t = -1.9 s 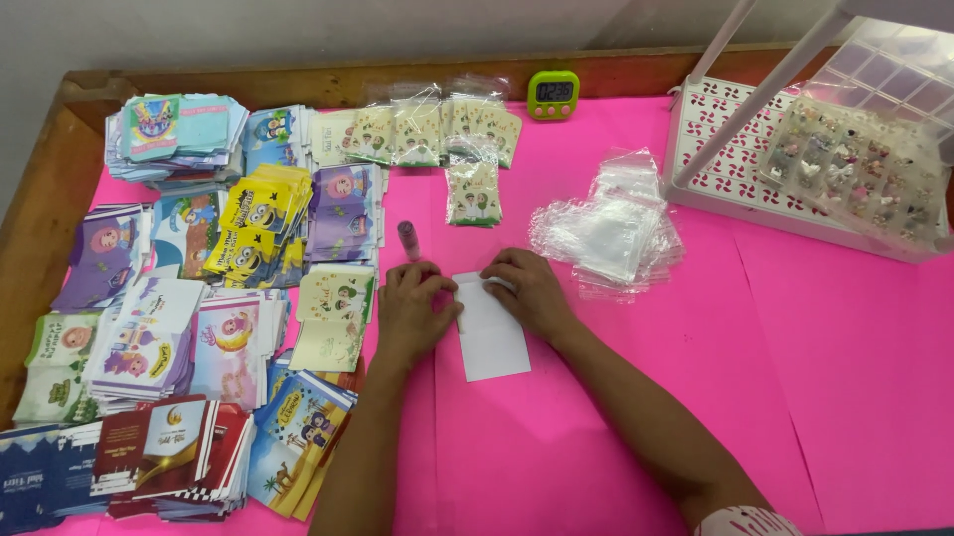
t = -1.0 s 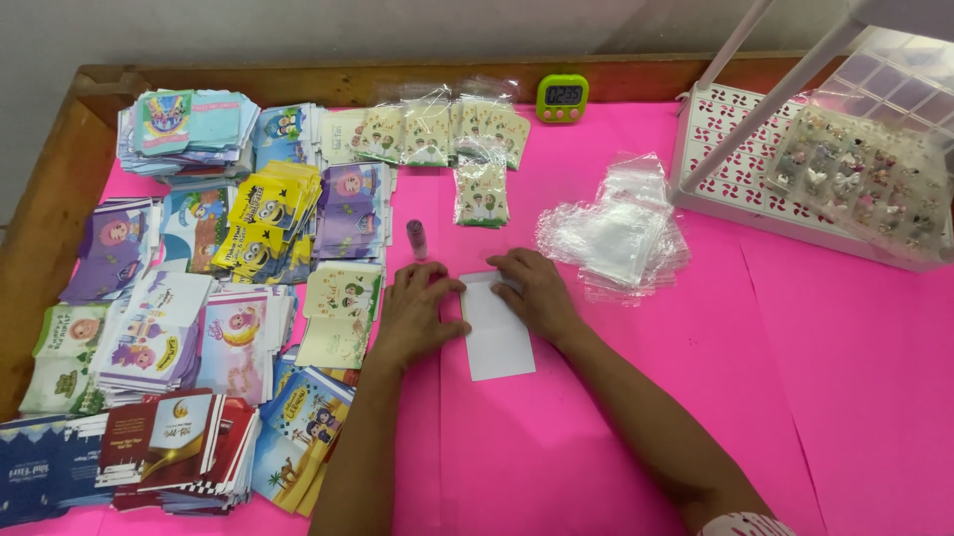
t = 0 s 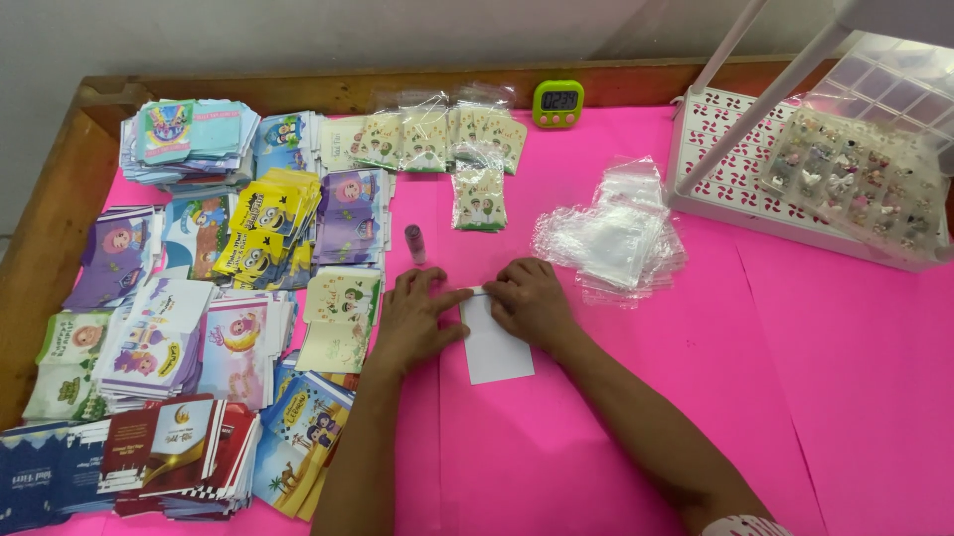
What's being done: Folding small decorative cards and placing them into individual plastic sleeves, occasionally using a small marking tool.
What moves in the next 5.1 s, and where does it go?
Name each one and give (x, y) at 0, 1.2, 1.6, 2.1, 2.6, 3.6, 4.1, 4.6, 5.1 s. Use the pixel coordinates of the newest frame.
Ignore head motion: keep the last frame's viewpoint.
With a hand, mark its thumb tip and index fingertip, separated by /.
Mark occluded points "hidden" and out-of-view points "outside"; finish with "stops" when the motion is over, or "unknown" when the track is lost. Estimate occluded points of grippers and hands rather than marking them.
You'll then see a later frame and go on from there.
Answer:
cream illustrated card: (496, 337) (494, 336) (491, 327) (492, 326) (489, 307) (489, 296) (502, 302) stops
left hand: (464, 331)/(469, 295) (461, 335)/(468, 298) (455, 335)/(467, 296) (474, 352)/(469, 333) (465, 324)/(462, 273) (467, 292)/(460, 288) (478, 292)/(480, 273) (477, 295)/(478, 276) (484, 303)/(495, 289)
right hand: (496, 298)/(490, 290) (491, 370)/(485, 300) (497, 368)/(488, 319) (498, 360)/(490, 316) (508, 322)/(507, 264) (513, 301)/(505, 263) (513, 290)/(519, 287) (511, 284)/(505, 273) (509, 291)/(506, 262)

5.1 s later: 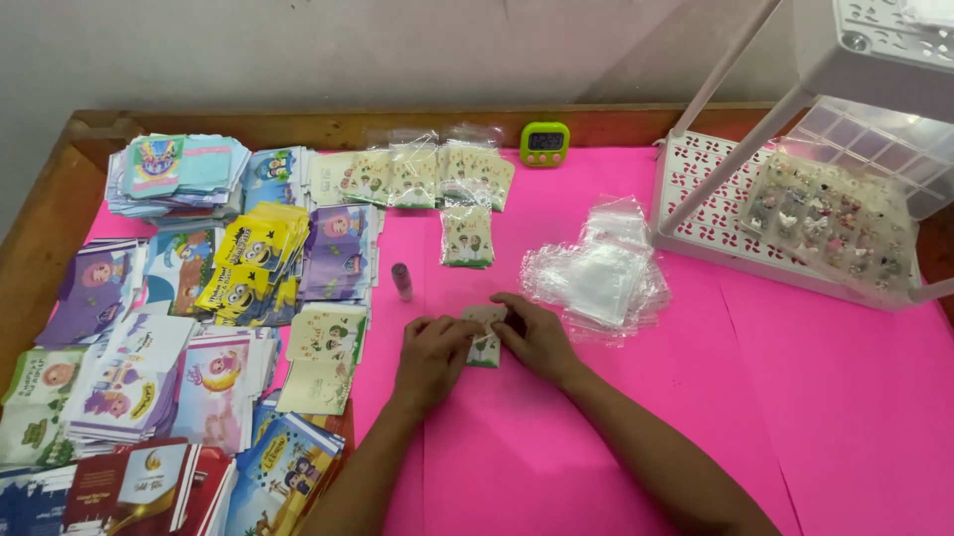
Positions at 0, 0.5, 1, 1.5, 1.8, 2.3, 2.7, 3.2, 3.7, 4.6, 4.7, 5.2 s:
cream illustrated card: (483, 335) (479, 332) (475, 330) (474, 330) (474, 339) (473, 342) (474, 344) (464, 299) (462, 302) (464, 314) (466, 315) (475, 315)
clear plastic sleeve: hidden hidden (480, 324) (478, 327) (498, 337) (516, 377) (509, 387) (502, 386) (502, 382) (506, 382) (506, 383) (514, 371)
left hand: (470, 339)/(481, 325) (467, 340)/(477, 335) (478, 335)/(475, 334) (472, 331)/(471, 335) (473, 334)/(469, 337) (479, 341)/(466, 349) (484, 349)/(469, 349) (470, 349)/(459, 299) (463, 343)/(451, 302) (467, 345)/(458, 310) (467, 345)/(458, 313) (474, 350)/(469, 314)
right hand: (496, 326)/(493, 297) (502, 321)/(532, 298) (500, 328)/(491, 315) (496, 333)/(496, 298) (495, 329)/(492, 309) (494, 346)/(486, 326) (493, 347)/(484, 338) (486, 343)/(489, 336) (486, 335)/(493, 333) (487, 339)/(487, 329) (486, 340)/(487, 330) (490, 331)/(493, 306)

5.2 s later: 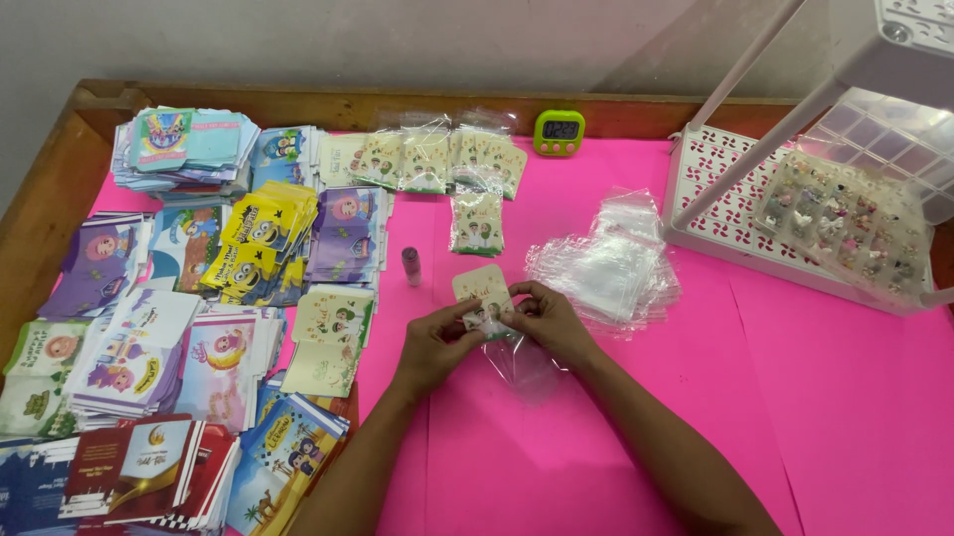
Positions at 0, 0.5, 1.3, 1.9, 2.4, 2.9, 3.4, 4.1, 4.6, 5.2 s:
clear plastic sleeve: (522, 359) (516, 366) (523, 363) (519, 355) (525, 353) (524, 361) (530, 369) (522, 369) (510, 369) (498, 364)
left hand: (482, 337)/(478, 301) (476, 326)/(474, 296) (483, 329)/(482, 301) (466, 321)/(473, 297) (465, 321)/(468, 288) (468, 323)/(451, 275) (469, 313)/(456, 287) (468, 321)/(451, 281) (466, 319)/(452, 281) (454, 309)/(451, 280)
right hand: (499, 319)/(502, 293) (499, 341)/(495, 291) (500, 335)/(496, 293) (495, 330)/(489, 321) (496, 330)/(497, 320) (501, 346)/(491, 315) (494, 353)/(486, 322) (489, 351)/(486, 326) (484, 346)/(485, 322) (493, 333)/(491, 317)

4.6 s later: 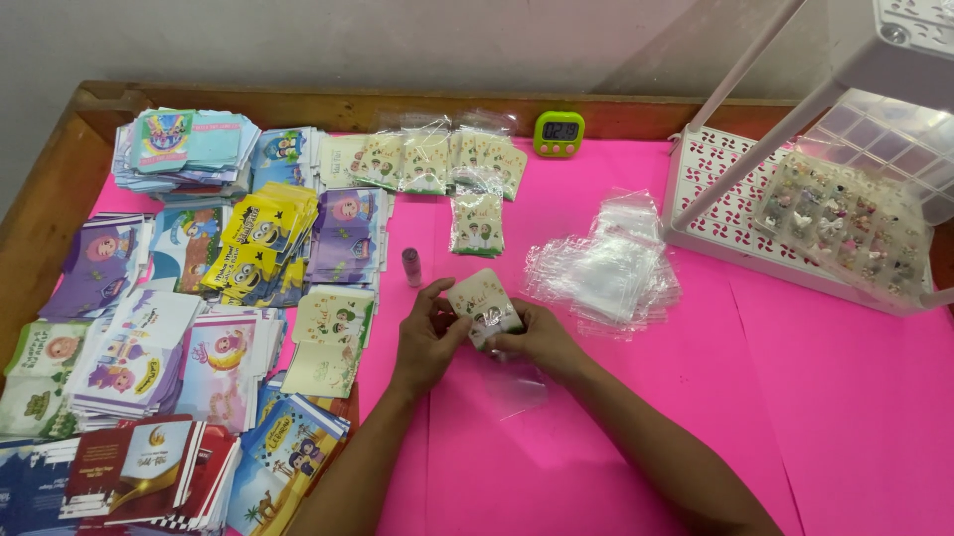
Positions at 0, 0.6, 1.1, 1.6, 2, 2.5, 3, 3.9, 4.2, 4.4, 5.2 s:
cream illustrated card: (484, 308) (480, 313) (487, 322) (490, 325) (492, 335) (491, 334) (490, 344) (487, 358) (486, 358) (483, 363) (480, 372)
clear plastic sleeve: (510, 369) (498, 365) (497, 361) (496, 355) (495, 355) (493, 352) (490, 353) (487, 357) stops
left hand: (466, 320)/(452, 282) (454, 310)/(451, 281) (454, 313)/(461, 290) (476, 326)/(467, 290) (475, 326)/(472, 300) (472, 322)/(462, 283) stops
right hand: (484, 347)/(485, 323) (493, 334)/(491, 318) (492, 333)/(489, 320) (493, 329)/(491, 303) (495, 333)/(497, 284) (504, 332)/(496, 286) (499, 331)/(491, 302) (498, 332)/(488, 314) (496, 343)/(487, 317) (493, 349)/(486, 325) (490, 350)/(485, 336)

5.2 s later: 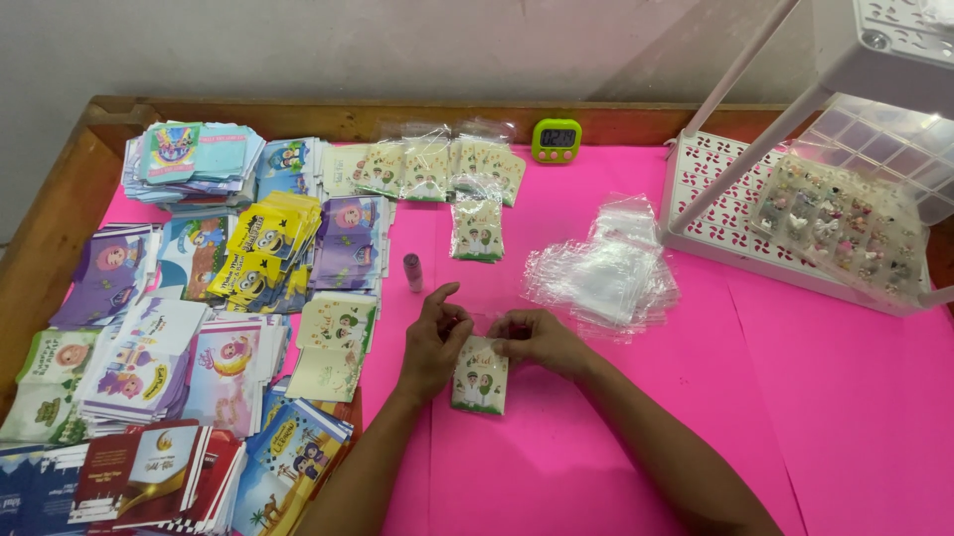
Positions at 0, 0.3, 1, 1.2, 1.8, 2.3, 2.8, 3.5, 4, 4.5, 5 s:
cream illustrated card: (480, 375) (479, 373) (477, 374) (478, 375) (478, 375) (475, 376) (472, 378) (480, 368) (479, 357) (482, 344) (485, 338)
clear plastic sleeve: (481, 363) (481, 361) (479, 362) (480, 363) (480, 363) (476, 364) (475, 366) (482, 356) (482, 345) (485, 332) (487, 325)
right hand: (489, 354)/(484, 340) (492, 350)/(485, 331) (492, 352)/(483, 333) (492, 352)/(482, 336) (494, 351)/(481, 334) (490, 357)/(481, 335) (492, 357)/(482, 338) (498, 340)/(488, 306) (497, 330)/(496, 293) (504, 327)/(502, 291) (507, 323)/(504, 293)

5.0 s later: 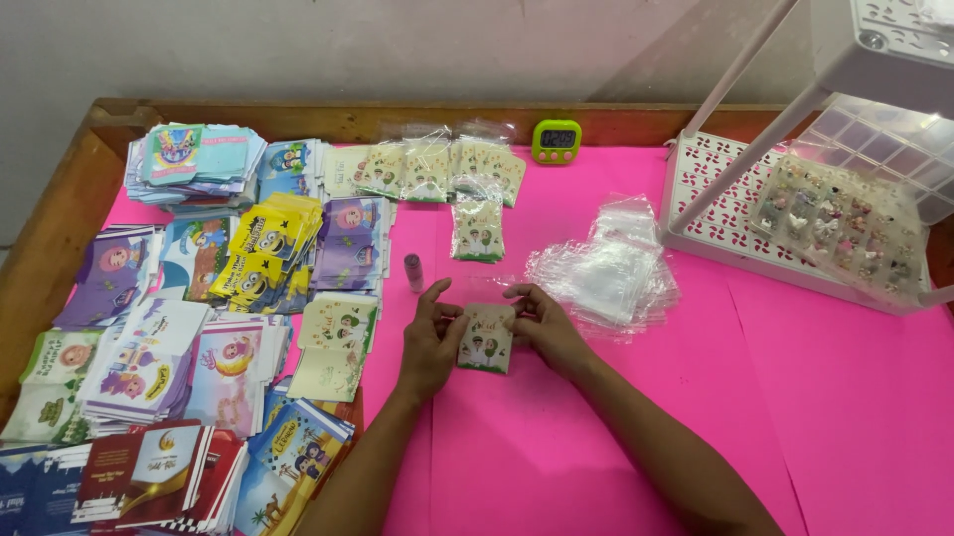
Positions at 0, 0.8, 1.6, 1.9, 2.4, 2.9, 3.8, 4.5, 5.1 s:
cream illustrated card: (486, 339) (494, 309) (493, 273) (481, 242) (479, 229) stops
clear plastic sleeve: (487, 326) (496, 300) (493, 264) (481, 233) (479, 220) stops
left hand: (463, 319)/(449, 283) (465, 322)/(445, 277) (467, 320)/(468, 299) (464, 320)/(468, 301) (465, 320)/(469, 303) (464, 320)/(470, 303) (455, 320)/(462, 318) (374, 313)/(368, 317) (369, 315)/(377, 326)
right hand: (507, 324)/(504, 294) (507, 328)/(501, 303) (506, 299)/(503, 287) (499, 273)/(496, 255) (490, 262)/(491, 247) (484, 266)/(495, 237) (490, 288)/(499, 279) (479, 311)/(485, 294) (481, 312)/(485, 294)

